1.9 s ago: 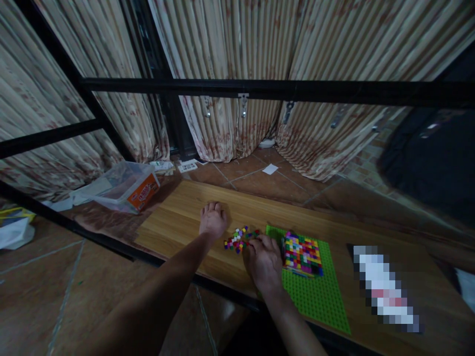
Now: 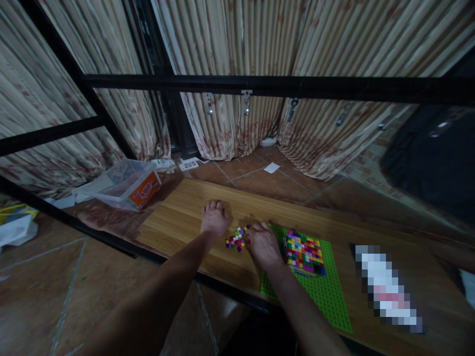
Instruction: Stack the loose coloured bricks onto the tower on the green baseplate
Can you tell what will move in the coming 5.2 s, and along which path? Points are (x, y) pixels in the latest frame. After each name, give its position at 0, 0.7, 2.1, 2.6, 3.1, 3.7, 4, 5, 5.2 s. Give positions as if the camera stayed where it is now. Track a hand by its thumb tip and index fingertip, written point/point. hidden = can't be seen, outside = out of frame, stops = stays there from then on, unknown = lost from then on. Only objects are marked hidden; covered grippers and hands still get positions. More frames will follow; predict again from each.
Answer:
right hand: (249, 235)/(246, 240) (249, 240)/(243, 237) (244, 241)/(240, 237) (243, 238)/(240, 238) (245, 238)/(243, 240) (234, 244)/(232, 245) (244, 240)/(240, 241) (238, 244)/(237, 248) (239, 244)/(238, 250)

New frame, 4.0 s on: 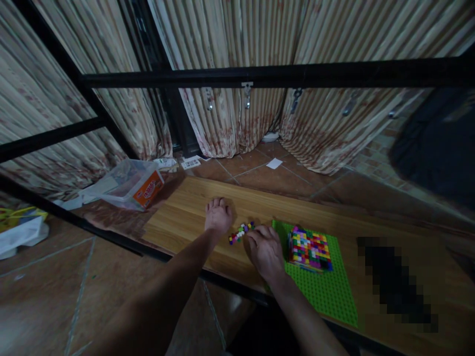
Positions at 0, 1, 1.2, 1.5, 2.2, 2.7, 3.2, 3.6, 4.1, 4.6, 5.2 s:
small red brick: hidden hidden hidden hidden hidden hidden (259, 239) (329, 243) (303, 226) (299, 225) (297, 225)
right hand: (248, 236)/(244, 238) (243, 241)/(241, 245) (243, 241)/(242, 247) (243, 239)/(242, 242) (240, 239)/(236, 237) (241, 240)/(238, 234) (263, 248)/(253, 239) (331, 253)/(322, 243) (307, 229)/(300, 221) (299, 228)/(295, 222) (300, 229)/(293, 223)

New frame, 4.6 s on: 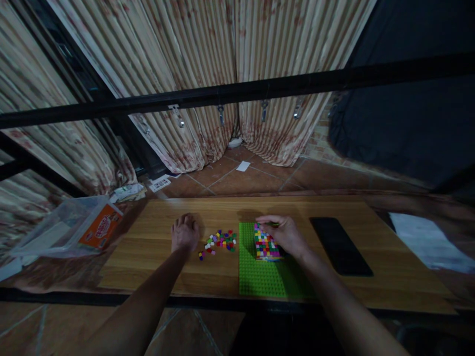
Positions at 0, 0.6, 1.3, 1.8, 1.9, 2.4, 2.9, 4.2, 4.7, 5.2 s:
small coloured brick: hidden hidden hidden hidden hidden (227, 249) (269, 228) (260, 225) hidden hidden
right hand: (259, 226)/(256, 221) (260, 226)/(254, 223) (230, 255)/(224, 253) (236, 251)/(231, 248) (236, 251)/(231, 247) (232, 252)/(226, 253) (271, 229)/(265, 228) (262, 226)/(255, 212) (263, 228)/(256, 214) (230, 247)/(227, 245)

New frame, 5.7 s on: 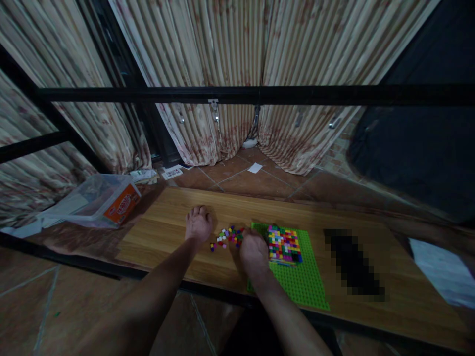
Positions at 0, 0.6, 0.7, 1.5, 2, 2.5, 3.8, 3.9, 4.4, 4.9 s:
right hand: (241, 240)/(242, 236) (286, 234)/(279, 232) (289, 230)/(283, 229) (279, 229)/(276, 228) (279, 230)/(275, 229) (252, 242)/(244, 244) (288, 234)/(281, 233) (289, 230)/(281, 229) (286, 229)/(277, 220) (283, 229)/(276, 220)

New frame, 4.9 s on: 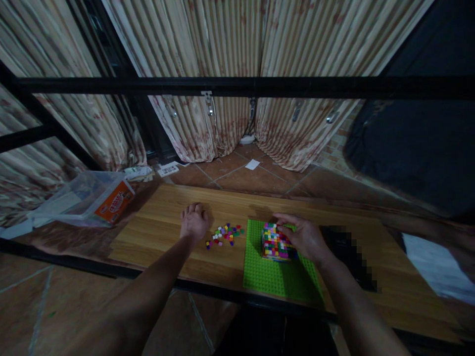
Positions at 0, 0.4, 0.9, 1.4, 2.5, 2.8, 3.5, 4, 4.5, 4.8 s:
right hand: (280, 226)/(273, 217) (283, 228)/(279, 215) (238, 244)/(230, 244) (230, 240)/(227, 242) (288, 226)/(277, 218) (285, 227)/(276, 212) (282, 228)/(271, 213) (318, 251)/(314, 242) (317, 265)/(306, 256) (317, 265)/(306, 259)

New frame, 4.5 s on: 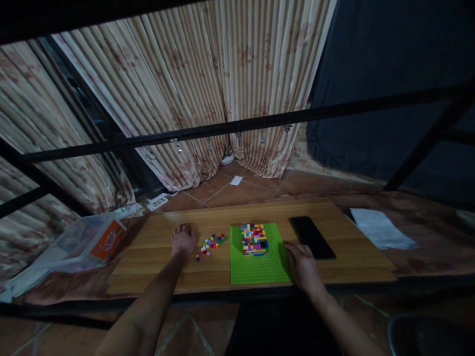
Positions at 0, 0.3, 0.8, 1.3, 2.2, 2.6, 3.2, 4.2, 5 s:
small yellow brick: hidden hidden hidden hidden (211, 248) (248, 225) (254, 224) (247, 226) hidden
left hand: (191, 230)/(191, 227) (190, 229)/(192, 227) (197, 258)/(195, 254) (195, 261)/(202, 252) (213, 249)/(215, 248) (248, 227)/(252, 226) (253, 226)/(258, 224) (248, 230)/(250, 220) (212, 236)/(215, 238)

